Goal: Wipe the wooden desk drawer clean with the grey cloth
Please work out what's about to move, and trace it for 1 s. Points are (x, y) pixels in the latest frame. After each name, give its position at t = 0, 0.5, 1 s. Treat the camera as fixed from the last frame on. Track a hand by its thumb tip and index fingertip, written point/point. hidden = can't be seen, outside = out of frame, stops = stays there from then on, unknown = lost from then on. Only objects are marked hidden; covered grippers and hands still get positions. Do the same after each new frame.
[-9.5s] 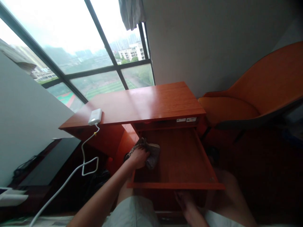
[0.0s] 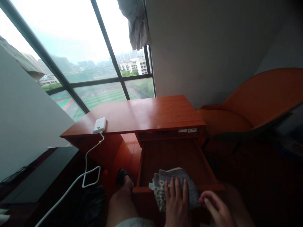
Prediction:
grey patterned cloth: (175, 188) (195, 188) (176, 190)
left hand: (187, 201)/(186, 181) (157, 188)/(160, 179) (138, 186)/(137, 182)
right hand: (203, 198)/(201, 199) (197, 197)/(189, 181) (169, 203)/(166, 182)

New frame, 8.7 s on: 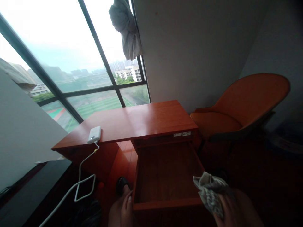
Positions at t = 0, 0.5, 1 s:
grey patterned cloth: (212, 191) (154, 206) (163, 205)
right hand: (216, 206)/(216, 193) (142, 217)/(141, 204) (157, 211)/(152, 203)

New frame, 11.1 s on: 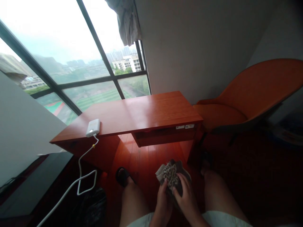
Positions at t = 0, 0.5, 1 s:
grey patterned cloth: (172, 176) (174, 185) (172, 185)
right hand: (175, 188)/(177, 175) (184, 178)/(181, 177) (175, 181)/(172, 176)

